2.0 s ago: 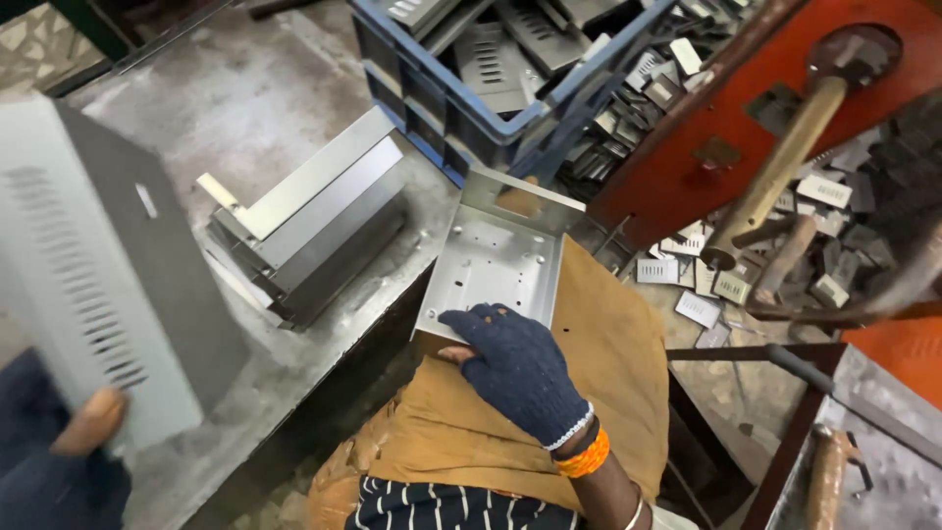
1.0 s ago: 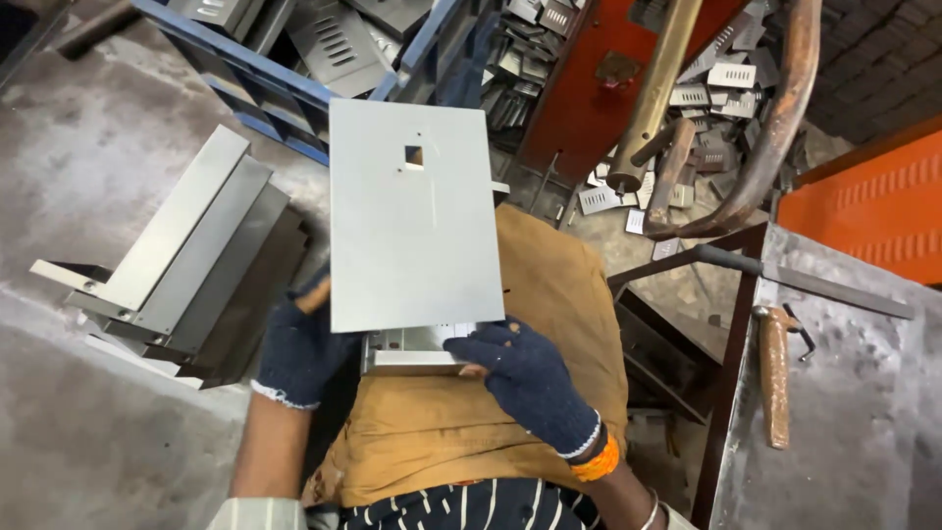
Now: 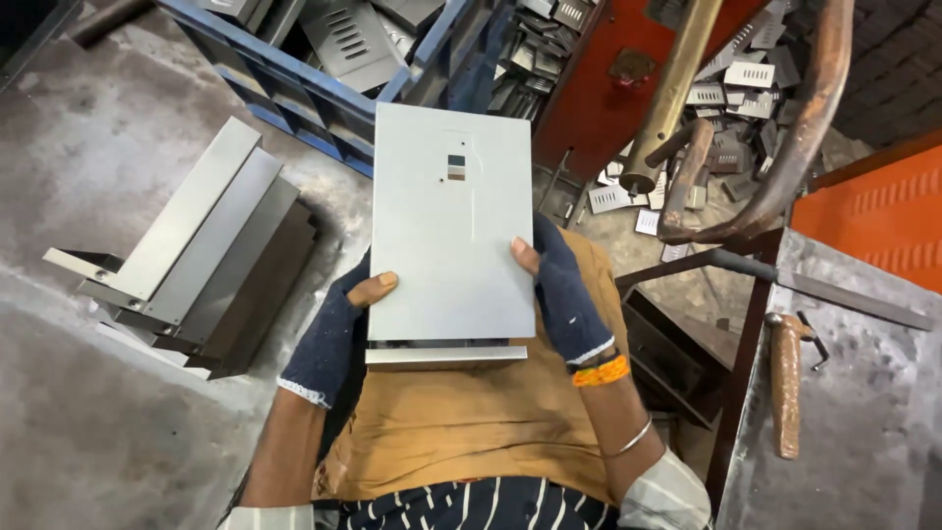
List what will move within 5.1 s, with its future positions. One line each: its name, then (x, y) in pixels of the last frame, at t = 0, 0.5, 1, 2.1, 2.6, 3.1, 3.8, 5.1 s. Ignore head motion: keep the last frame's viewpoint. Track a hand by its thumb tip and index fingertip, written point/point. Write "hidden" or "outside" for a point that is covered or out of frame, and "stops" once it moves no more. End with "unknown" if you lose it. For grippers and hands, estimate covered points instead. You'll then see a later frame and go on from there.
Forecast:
grey vented metal cover with square hole: (452, 225) (500, 238) (498, 258) (502, 256) (498, 257) (478, 264) (472, 250) (425, 269)
grey metal chassis base with holes: (446, 352) (406, 271) (394, 254) (392, 239) (384, 229) (384, 223) (391, 278) hidden
left hand: (391, 278)/(410, 252) (390, 319)/(374, 244) (402, 298)/(401, 267) (410, 325)/(391, 244) (402, 310)/(384, 242) (397, 308)/(388, 242) (392, 292)/(385, 243) (336, 197)/(335, 186)
right hand: (512, 241)/(508, 210) (574, 253)/(542, 235) (565, 264)/(539, 246) (573, 257)/(540, 245) (569, 260)/(537, 251) (546, 266)/(516, 257) (550, 247)/(528, 246) (493, 235)/(474, 217)

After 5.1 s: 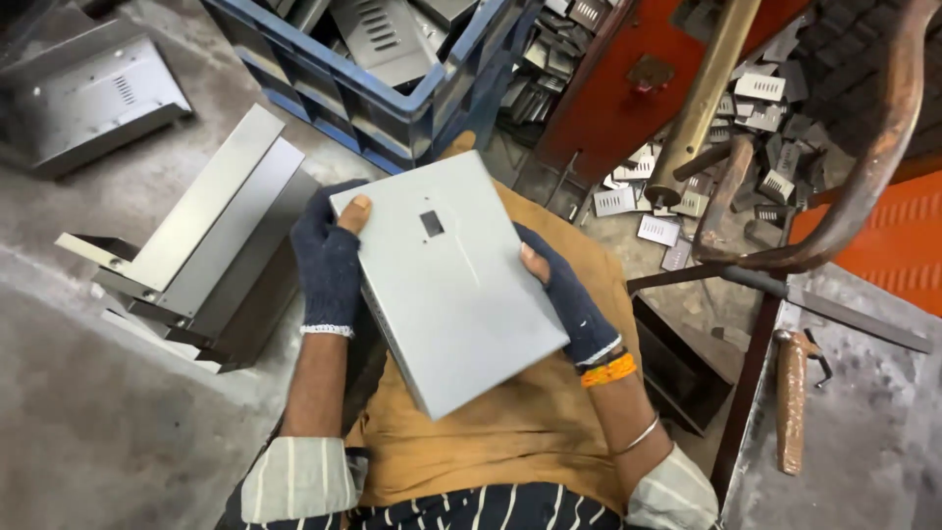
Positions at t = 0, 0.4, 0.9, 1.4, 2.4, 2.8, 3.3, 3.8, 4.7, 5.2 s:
grey vented metal cover with square hole: (449, 280) (439, 278) (466, 304) (480, 292) (479, 297) (455, 297) (471, 358) (461, 340) (479, 407) (483, 411)
grey metal chassis base with holes: hidden hidden (457, 368) (476, 348) (479, 356) (456, 357) (474, 451) (455, 247) (457, 337) (462, 339)
left hand: (362, 201)/(360, 189) (325, 218)/(344, 217) (370, 299)/(352, 227) (381, 288)/(344, 219) (279, 332)/(346, 257) (231, 331)/(308, 257) (298, 321)/(358, 298) (273, 328)/(311, 208) (350, 393)/(292, 293) (361, 386)/(311, 295)
right hand: (523, 249)/(499, 228) (553, 322)/(536, 278) (610, 279)/(564, 264) (662, 339)/(622, 257) (658, 324)/(613, 263) (660, 321)/(601, 253) (651, 315)/(580, 283) (668, 312)/(596, 256) (594, 342)/(584, 277) (599, 345)/(574, 287)

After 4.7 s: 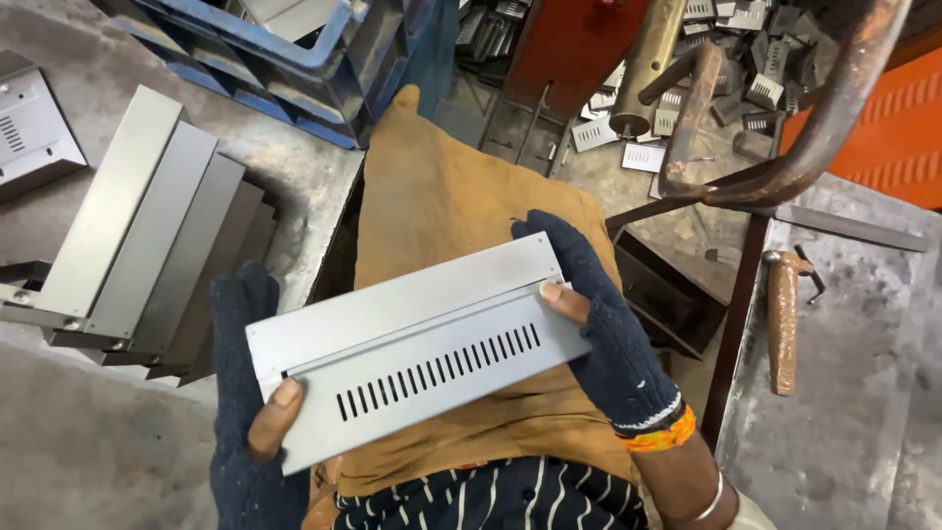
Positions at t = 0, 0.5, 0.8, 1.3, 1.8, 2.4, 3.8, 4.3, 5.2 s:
grey vented metal cover with square hole: (437, 375) (440, 379) (438, 373) (428, 377) (413, 378) (420, 379) (423, 363) (422, 319) (409, 316)
grey metal chassis base with holes: (405, 305) (408, 307) (410, 304) (402, 306) (417, 285) (451, 278) (405, 295) (408, 261) (407, 248)
left hand: (298, 380)/(223, 282) (301, 372)/(237, 281) (298, 365)/(232, 267) (300, 372)/(236, 277) (364, 323)/(313, 293) (419, 309)/(435, 255) (174, 482)/(247, 274) (212, 343)/(270, 254) (340, 246)/(320, 242)
right hand: (549, 290)/(535, 219) (557, 292)/(528, 232) (572, 281)/(538, 223) (589, 278)/(532, 218) (449, 419)/(430, 318) (418, 409)/(433, 320) (675, 297)/(552, 205) (634, 263)/(553, 176) (506, 267)/(517, 187)

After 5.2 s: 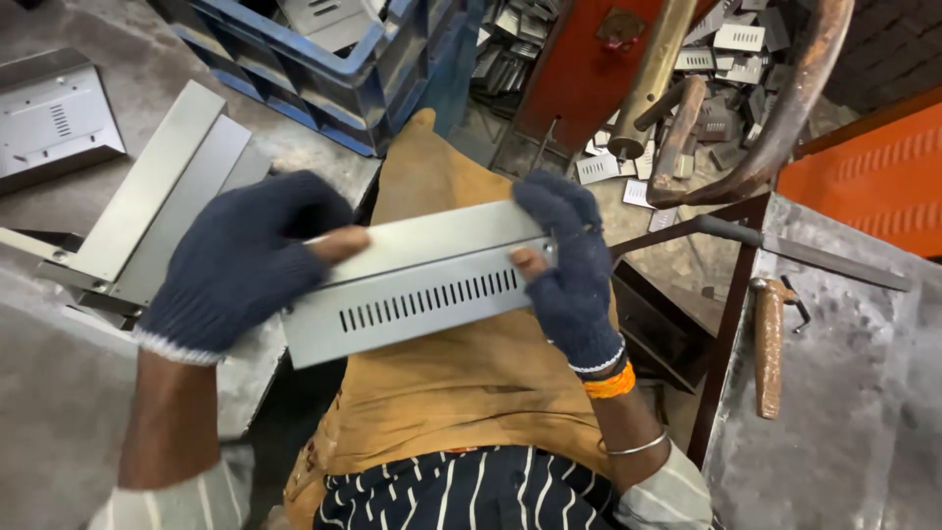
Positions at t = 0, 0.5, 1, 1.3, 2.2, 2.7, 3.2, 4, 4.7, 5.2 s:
grey vented metal cover with square hole: (424, 302) (422, 252) (423, 270) (427, 304) outside hidden hidden (820, 415) (819, 429) (862, 436)
grey metal chassis base with holes: (427, 238) (475, 176) (466, 185) (457, 206) (664, 356) (892, 447) (909, 455) outside outside outside
left hand: (365, 234)/(346, 232) (416, 183)/(391, 194) (423, 181)/(446, 161) (435, 174)/(411, 177) (562, 323)/(567, 326) (813, 430)/(778, 403) (854, 435)/(825, 433) (773, 404)/(737, 390) (754, 412)/(727, 385) (787, 423)/(758, 393)
right hand: (517, 257)/(531, 189) (404, 267)/(436, 205) (380, 273)/(437, 221) (383, 348)/(428, 251) outside unknown

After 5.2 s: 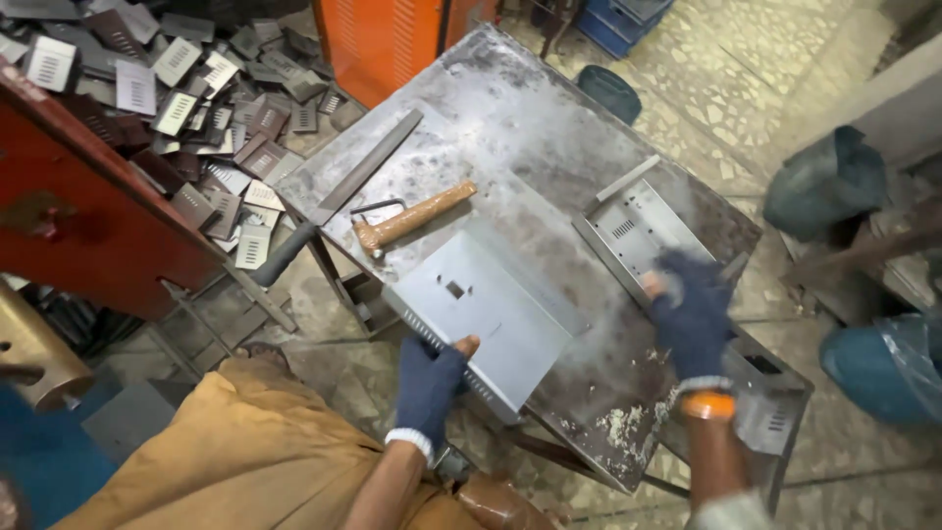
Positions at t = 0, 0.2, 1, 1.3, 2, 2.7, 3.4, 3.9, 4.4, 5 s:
grey vented metal cover with square hole: (483, 317) (502, 255) (499, 193) (463, 171) (522, 104) (520, 120) stops
grey metal chassis base with holes: (648, 243) (648, 243) (648, 243) (648, 243) (648, 243) (505, 225) (283, 456) stops
small hammer with brown handle: (414, 216) (414, 216) (415, 261) (420, 288) (440, 294) stops
left hand: (470, 337)/(445, 328) (501, 288)/(467, 290) (449, 308)/(440, 289) (474, 331)/(453, 311) (454, 362)/(434, 306) (440, 344)/(424, 303) outside outside outside outside
right hand: (640, 290)/(650, 269) (502, 361)/(514, 316) (513, 245)/(522, 217) (472, 224)/(474, 201) (572, 133)/(576, 118) (471, 248)/(473, 240) outside outside outside outside

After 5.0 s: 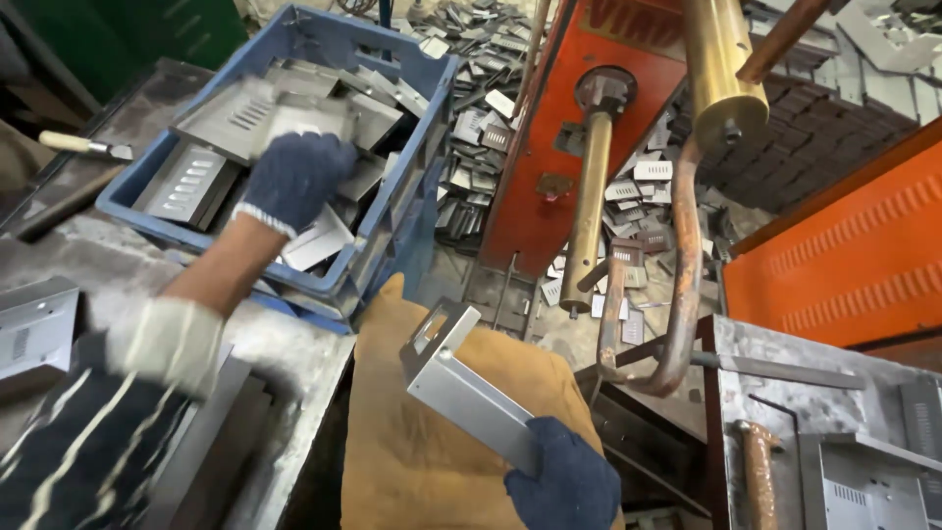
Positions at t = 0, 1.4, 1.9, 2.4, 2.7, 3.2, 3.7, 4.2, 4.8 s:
grey metal chassis base with holes: (471, 400) (695, 394) (708, 410) (692, 355) (690, 301) (701, 300) (705, 319) (676, 350) (693, 314)
small louvered metal panel: (305, 125) (496, 391) (590, 441) (595, 381) (595, 316) (596, 310) (584, 328) (610, 457) (649, 429)
left hand: (325, 162)/(328, 163) (465, 358)/(509, 352) (547, 359)/(570, 363) (604, 431)/(539, 303) (603, 360)/(544, 251) (609, 352)/(553, 249) (600, 364)/(555, 255) (540, 347)/(560, 313) (575, 367)/(592, 339)
right hand: (511, 473)/(533, 423) (697, 458)/(690, 416) (677, 475)/(698, 427) (680, 421)/(677, 378) (673, 356)/(655, 325) (680, 354)/(673, 319) (659, 389)/(668, 355) (727, 415)/(703, 362) (728, 355)/(710, 322)

